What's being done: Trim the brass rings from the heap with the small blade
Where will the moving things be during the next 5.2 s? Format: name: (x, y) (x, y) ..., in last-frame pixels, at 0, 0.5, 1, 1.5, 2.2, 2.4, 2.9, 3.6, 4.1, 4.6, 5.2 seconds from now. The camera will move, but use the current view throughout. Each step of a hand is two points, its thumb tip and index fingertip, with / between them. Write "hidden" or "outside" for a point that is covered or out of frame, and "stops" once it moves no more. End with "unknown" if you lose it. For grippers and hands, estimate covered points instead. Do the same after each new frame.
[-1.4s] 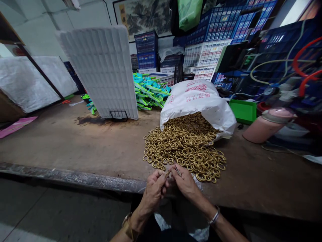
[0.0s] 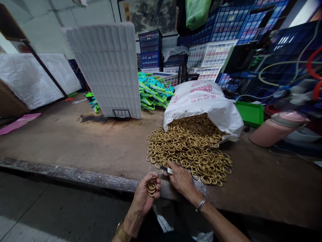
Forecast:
small blade with white handle: (168, 170) (186, 168) (187, 169) (185, 170) (179, 173) (178, 172) (173, 174) (170, 178) (178, 173) (182, 169) (181, 171)
bunch of brass rings: (151, 188) (161, 188) (171, 174) (170, 174) (169, 174) (168, 173) (165, 174) (162, 179) (166, 178) (171, 173) (171, 175)
left hand: (153, 175)/(155, 176) (166, 175)/(166, 175) (170, 170)/(169, 171) (172, 172)/(170, 178) (170, 171)/(166, 178) (169, 169)/(165, 177) (166, 168)/(162, 175) (166, 169)/(163, 174) (167, 168)/(165, 171) (170, 168)/(169, 171) (172, 172)/(171, 176)
right hand: (174, 173)/(170, 170) (178, 165)/(179, 171) (178, 168)/(179, 175) (177, 166)/(177, 173) (173, 170)/(174, 175) (170, 169)/(169, 168) (170, 174)/(165, 171) (174, 178)/(165, 171) (174, 171)/(171, 171) (175, 165)/(174, 169) (173, 167)/(174, 174)

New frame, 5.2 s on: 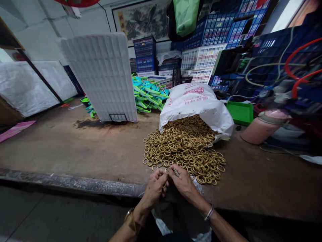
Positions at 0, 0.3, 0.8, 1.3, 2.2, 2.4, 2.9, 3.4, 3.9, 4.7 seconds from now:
bunch of brass rings: (166, 176) (165, 180) (167, 178) (166, 177) (160, 185) (161, 185) (159, 186) (162, 181) (162, 180) (157, 186)
left hand: (167, 174)/(166, 177) (165, 173)/(164, 176) (166, 173)/(164, 176) (166, 173)/(163, 176) (161, 172)/(164, 176) (162, 172)/(165, 176) (163, 174)/(161, 178) (166, 176)/(161, 177) (162, 173)/(161, 173) (162, 172)/(161, 175)
right hand: (169, 169)/(170, 175) (173, 168)/(173, 175) (177, 182)/(169, 177) (179, 184)/(170, 178) unknown

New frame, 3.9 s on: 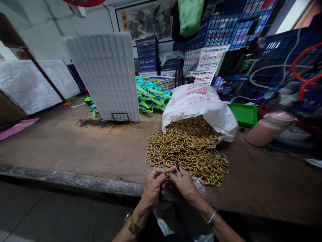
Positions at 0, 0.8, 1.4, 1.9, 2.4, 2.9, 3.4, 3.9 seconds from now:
small blade with white handle: (179, 171) (176, 174) (178, 173) (178, 173) (173, 177) (177, 174) (179, 170) (179, 171)
bunch of brass rings: (165, 179) (160, 186) (162, 187) (164, 183) (163, 185) (167, 181) (167, 180) (165, 179)
left hand: (165, 173)/(164, 173) (165, 172)/(164, 175) (167, 173)/(168, 175) (166, 172)/(165, 176) (166, 173)/(166, 177) (169, 175)/(166, 176) (170, 176)/(169, 178) (168, 176)/(167, 180)
right hand: (169, 172)/(170, 174) (167, 174)/(165, 171) (170, 169)/(169, 175) (172, 171)/(169, 169) (170, 179)/(164, 175) (169, 172)/(171, 179) stops

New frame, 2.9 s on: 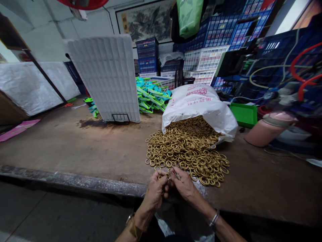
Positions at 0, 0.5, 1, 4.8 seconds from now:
left hand: (169, 175)/(166, 176) (170, 176)/(169, 178) (168, 176)/(167, 181) (181, 182)/(177, 179)
right hand: (169, 172)/(171, 179) (171, 171)/(172, 176) (171, 170)/(172, 177) (178, 180)/(174, 175)

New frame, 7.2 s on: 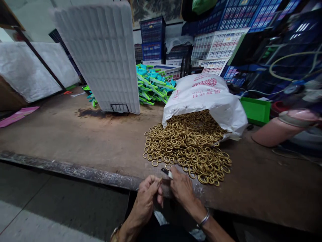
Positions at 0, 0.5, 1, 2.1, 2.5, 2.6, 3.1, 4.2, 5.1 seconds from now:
small blade with white handle: (168, 173) (169, 166) (178, 166) (177, 171) (168, 175) (171, 169) (167, 158) (178, 166) (177, 165)
bunch of brass rings: (159, 181) (158, 183) (156, 183) hidden hidden (167, 178) (151, 190) (153, 188) hidden
brass ring: (168, 167) (168, 168) (168, 170) (168, 173) (164, 174) hidden hidden hidden hidden
left hand: (158, 179)/(161, 187) (156, 178)/(158, 180) (161, 173)/(160, 171) (164, 171)/(164, 179) (166, 174)/(164, 181) (167, 176)/(165, 183) (155, 174)/(157, 174) (159, 173)/(158, 176) (169, 175)/(171, 169)
right hand: (176, 180)/(170, 173) (173, 170)/(171, 166) (171, 170)/(172, 171) (170, 170)/(171, 177) (175, 180)/(169, 177) (177, 177)/(171, 173) (171, 162)/(169, 157) (177, 167)/(174, 166) (170, 173)/(171, 174)

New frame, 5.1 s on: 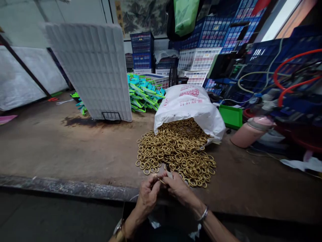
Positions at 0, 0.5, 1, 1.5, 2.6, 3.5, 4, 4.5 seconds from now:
small blade with white handle: (169, 171) (168, 174) (169, 176) (163, 178) (160, 179) (164, 178) (158, 180) (156, 167)
bunch of brass rings: hidden hidden (159, 186) (160, 187) (153, 181) (154, 183) (152, 184) (143, 197)
brass ring: (162, 179) (160, 182) (161, 183) (161, 186) hidden hidden hidden hidden
left hand: (161, 181)/(163, 176) (158, 183)/(161, 185) (156, 180)/(158, 189) (159, 185)/(158, 194) (151, 177)/(153, 180) (151, 180)/(151, 185) (153, 183)/(152, 190) (146, 182)/(147, 185)
right hand: (162, 179)/(164, 180) (161, 176)/(162, 182) (163, 178)/(163, 186) (169, 185)/(163, 182) (161, 181)/(157, 179) (160, 178)/(158, 182) (165, 185)/(160, 180) (160, 170)/(160, 168)

